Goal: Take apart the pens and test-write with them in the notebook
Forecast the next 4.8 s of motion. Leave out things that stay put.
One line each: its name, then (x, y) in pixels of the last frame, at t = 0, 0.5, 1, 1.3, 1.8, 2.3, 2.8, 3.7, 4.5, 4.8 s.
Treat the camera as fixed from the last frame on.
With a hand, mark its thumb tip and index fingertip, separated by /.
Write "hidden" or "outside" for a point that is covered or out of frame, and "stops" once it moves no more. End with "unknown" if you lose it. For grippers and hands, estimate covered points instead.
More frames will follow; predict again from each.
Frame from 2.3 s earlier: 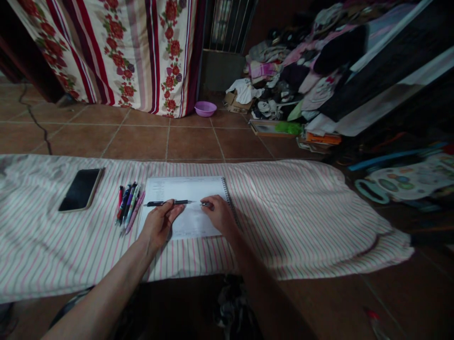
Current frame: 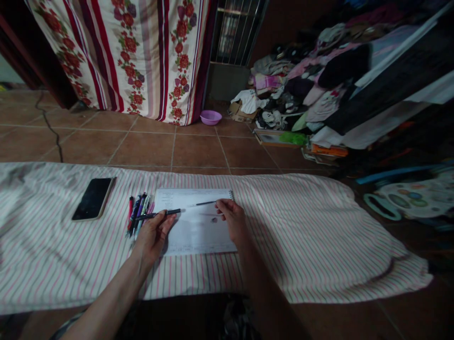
black pen barrel: (159, 214) (167, 218) (176, 224) stops
thin ink refill: (202, 204) (198, 208) (198, 211) (198, 213) (199, 217) (200, 221) stops
small silver pen tip cone: (214, 220) (214, 220) (214, 220) (214, 220) (214, 220) (214, 220) (214, 220) (215, 225) (197, 212) (193, 213)
left hand: (165, 215)/(166, 211) (171, 219)/(173, 216) (180, 223)/(181, 223) (180, 222)/(181, 222) (189, 235)/(192, 240) (192, 232)/(197, 232) (201, 224)/(201, 228) (210, 233)/(207, 234) (198, 217)/(194, 210) (195, 217)/(191, 211)
right hand: (218, 202)/(217, 204) (212, 206)/(210, 209) (216, 209)/(213, 206) (195, 221)/(191, 218) (196, 228)/(192, 228) (213, 215)/(209, 213) (226, 227)/(218, 222) (220, 228)/(214, 225) (201, 212)/(199, 209) (196, 212)/(192, 212)

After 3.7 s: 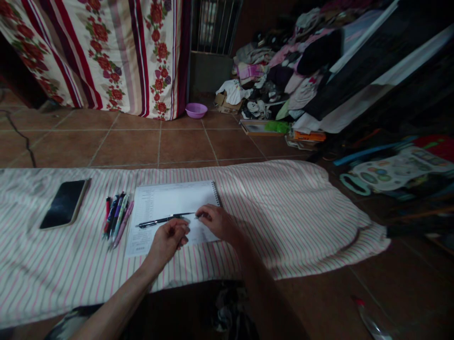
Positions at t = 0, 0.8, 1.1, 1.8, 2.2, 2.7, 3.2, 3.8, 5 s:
small silver pen tip cone: (198, 216) (176, 206) (171, 207) (171, 209) (172, 210) (173, 210) (174, 211) (179, 212) (196, 202)
left hand: (190, 225)/(188, 226) (174, 210)/(172, 204) (170, 210)/(168, 205) (172, 213)/(169, 209) (173, 212)/(170, 209) (173, 212)/(170, 209) (176, 212)/(172, 210) (181, 215)/(178, 213) (173, 207)/(172, 209)
right hand: (202, 218)/(196, 217) (178, 205)/(176, 203) (173, 205)/(170, 206) (173, 209)/(170, 209) (174, 210)/(170, 208) (174, 212)/(171, 209) (176, 213)/(173, 209) (182, 215)/(179, 212) (197, 202)/(196, 200)

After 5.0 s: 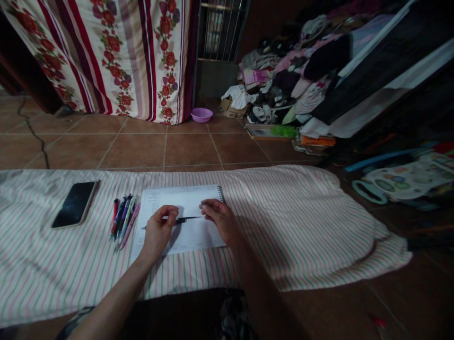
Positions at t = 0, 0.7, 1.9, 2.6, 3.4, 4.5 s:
small silver pen tip cone: (201, 206) (196, 208) (188, 211) stops
left hand: (179, 211)/(178, 213) (190, 214)/(190, 210) (185, 216)/(186, 215) stops
right hand: (203, 206)/(202, 204) (198, 211)/(196, 207) (191, 215)/(189, 211) stops

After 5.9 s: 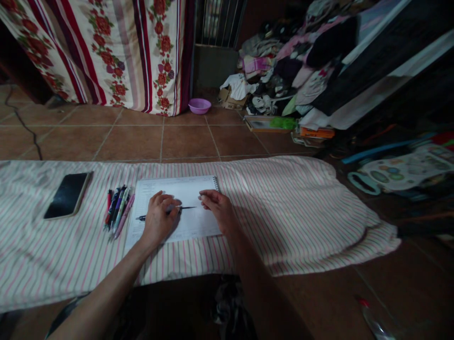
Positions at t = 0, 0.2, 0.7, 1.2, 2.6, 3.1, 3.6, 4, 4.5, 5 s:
small silver pen tip cone: (200, 197) (201, 197) (203, 194) (200, 190) (188, 193) (187, 194) (185, 196) stops
left hand: (176, 207)/(178, 204) (185, 211)/(186, 205) (187, 207)/(189, 206) (181, 200)/(184, 198) (176, 203)/(179, 198) (177, 203)/(179, 198) (177, 203)/(179, 198) (177, 203)/(180, 199) stops
right hand: (201, 197)/(200, 194) (201, 196)/(202, 192) (203, 194)/(202, 191) (203, 189)/(203, 187) (191, 193)/(190, 189) (190, 194)/(188, 190) (187, 196)/(185, 191) (186, 196)/(185, 192) (185, 198)/(184, 193) (184, 197)/(186, 202)

